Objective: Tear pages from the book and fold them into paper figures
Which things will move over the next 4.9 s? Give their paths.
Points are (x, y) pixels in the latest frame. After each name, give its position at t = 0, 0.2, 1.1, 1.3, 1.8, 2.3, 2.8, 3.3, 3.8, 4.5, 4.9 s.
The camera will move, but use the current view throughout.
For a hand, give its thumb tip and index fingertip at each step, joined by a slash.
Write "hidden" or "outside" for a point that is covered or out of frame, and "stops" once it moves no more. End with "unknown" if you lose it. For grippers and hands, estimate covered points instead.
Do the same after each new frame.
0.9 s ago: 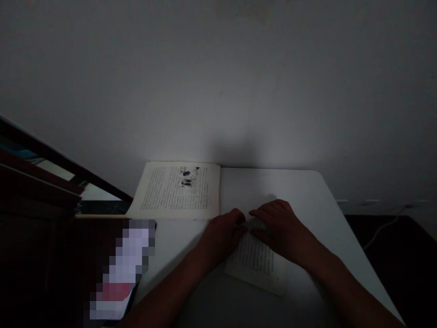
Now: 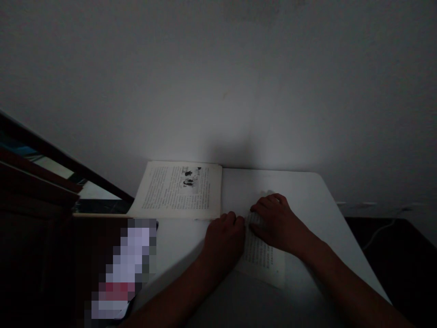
folded printed book page: (261, 246) (261, 245) (261, 242) (261, 242) (260, 242) (260, 242) (261, 242) (261, 242) (260, 240) (262, 238) (263, 230)
right hand: (253, 225)/(252, 214) (248, 220)/(253, 215) (259, 209)/(260, 210) (264, 205)/(266, 206) (261, 230)/(254, 219) (251, 234)/(243, 220) (262, 219)/(256, 206) (265, 221)/(262, 202) (254, 242)/(247, 216) (271, 221)/(264, 200) (253, 294)/(244, 250)

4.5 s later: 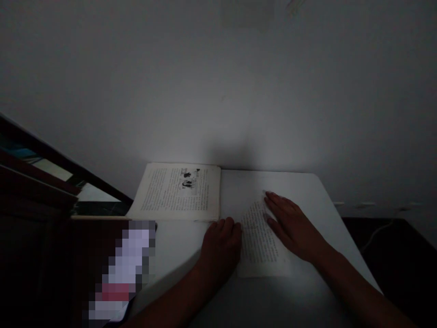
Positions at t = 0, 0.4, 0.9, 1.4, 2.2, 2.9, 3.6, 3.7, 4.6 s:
folded printed book page: (260, 239) (261, 231) (260, 227) (261, 227) (260, 226) (259, 224) (256, 219) stops
left hand: (237, 234)/(238, 234) (239, 227)/(235, 230) (236, 224)/(234, 228) (235, 229)/(236, 231) stops
right hand: (269, 222)/(263, 200) (252, 295)/(242, 251) (259, 272)/(253, 272) (264, 273)/(257, 271) (265, 270)/(257, 267) (267, 260)/(260, 257) (266, 226)/(269, 235) (266, 227)/(268, 235) (265, 224)/(265, 228)

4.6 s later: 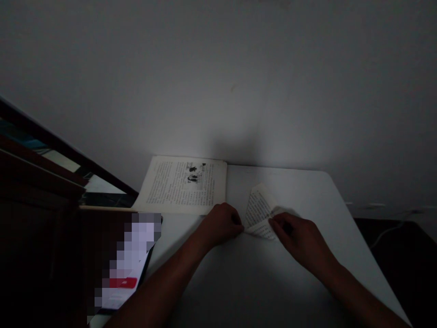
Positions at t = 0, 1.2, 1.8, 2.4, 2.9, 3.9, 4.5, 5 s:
left hand: (240, 228)/(242, 229) (240, 227)/(241, 229) (271, 254)/(269, 230) (270, 254)/(267, 230) (266, 254)/(260, 235) (265, 255)/(259, 228) (265, 255)/(263, 229) (266, 258)/(259, 225)
right hand: (273, 222)/(272, 225) (272, 222)/(279, 225) (278, 218)/(284, 223) stops

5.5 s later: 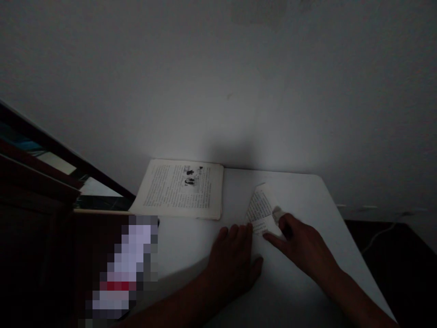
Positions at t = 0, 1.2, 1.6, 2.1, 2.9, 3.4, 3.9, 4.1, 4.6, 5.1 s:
folded printed book page: (263, 215) (263, 246) (263, 252) (263, 251) (259, 252) (258, 250) (259, 247) (259, 243) (259, 235) (258, 231)
left hand: (261, 260)/(254, 228) (264, 262)/(254, 225) (252, 241)/(253, 219) (258, 221)/(259, 222) (254, 224)/(256, 225) (252, 224)/(253, 226) (250, 222)/(251, 223) (248, 222)/(249, 222) (243, 217)/(244, 219) (239, 211)/(241, 213)
right hand: (269, 235)/(283, 232) (263, 229)/(257, 219) (261, 227)/(262, 223) (260, 222)/(263, 225) (258, 227)/(256, 226) (260, 226)/(256, 224) (265, 226)/(260, 224) (266, 224)/(261, 218) (269, 223)/(262, 218) (270, 219)/(263, 216)

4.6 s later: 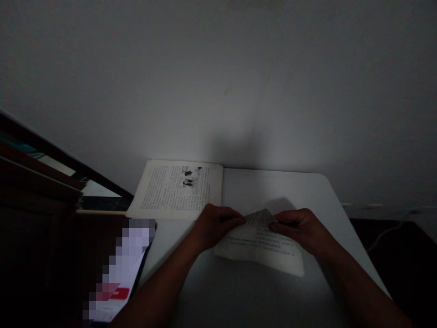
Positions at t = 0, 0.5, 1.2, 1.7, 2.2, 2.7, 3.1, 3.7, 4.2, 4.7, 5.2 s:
folded printed book page: (259, 241) (259, 236) (256, 227) (262, 223) (260, 220) (259, 217) (258, 216) (259, 212) (259, 213) stops
left hand: (242, 221)/(244, 223) (238, 215)/(241, 217) (236, 209)/(234, 209) (253, 245)/(256, 224) (252, 237)/(249, 227) (253, 239)/(251, 226) (249, 231)/(247, 227) (251, 222)/(247, 223) (252, 226)/(248, 225) (249, 229)/(248, 226) (252, 236)/(249, 233)
right hand: (270, 227)/(263, 221) (271, 223)/(264, 219) (274, 222)/(269, 219) (279, 215)/(274, 215) (274, 241)/(267, 224) (277, 232)/(270, 232) (274, 231)/(267, 228) (278, 226)/(273, 223) (269, 226)/(266, 225) (265, 229)/(262, 226) (270, 229)/(262, 228)

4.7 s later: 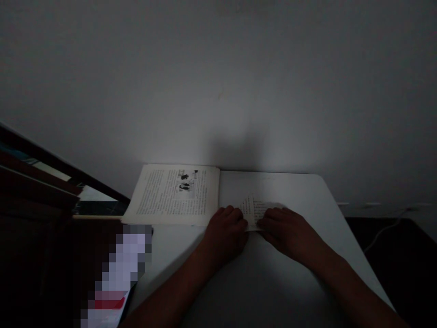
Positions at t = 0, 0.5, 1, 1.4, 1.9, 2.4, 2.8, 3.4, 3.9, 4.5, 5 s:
folded printed book page: (254, 217) (253, 219) (269, 227) (266, 226) (267, 233) (267, 237) stops
left hand: (246, 232)/(245, 230) (249, 240)/(246, 237) (260, 256)/(262, 244) (265, 251)/(266, 240) (264, 230)/(271, 219) (262, 226)/(262, 226) (266, 229)/(266, 229) (268, 232)/(265, 233) (269, 237)/(265, 237) (268, 242)/(268, 237) (266, 241)/(268, 235)
right hand: (262, 232)/(259, 229) (267, 232)/(259, 231) (286, 214)/(272, 202) (286, 220)/(276, 218) (283, 229)/(268, 215) (290, 232)/(279, 218) (292, 234)/(283, 228) (295, 239)/(285, 238) (297, 247)/(283, 241) (307, 248)/(285, 241) (301, 243)/(288, 236)

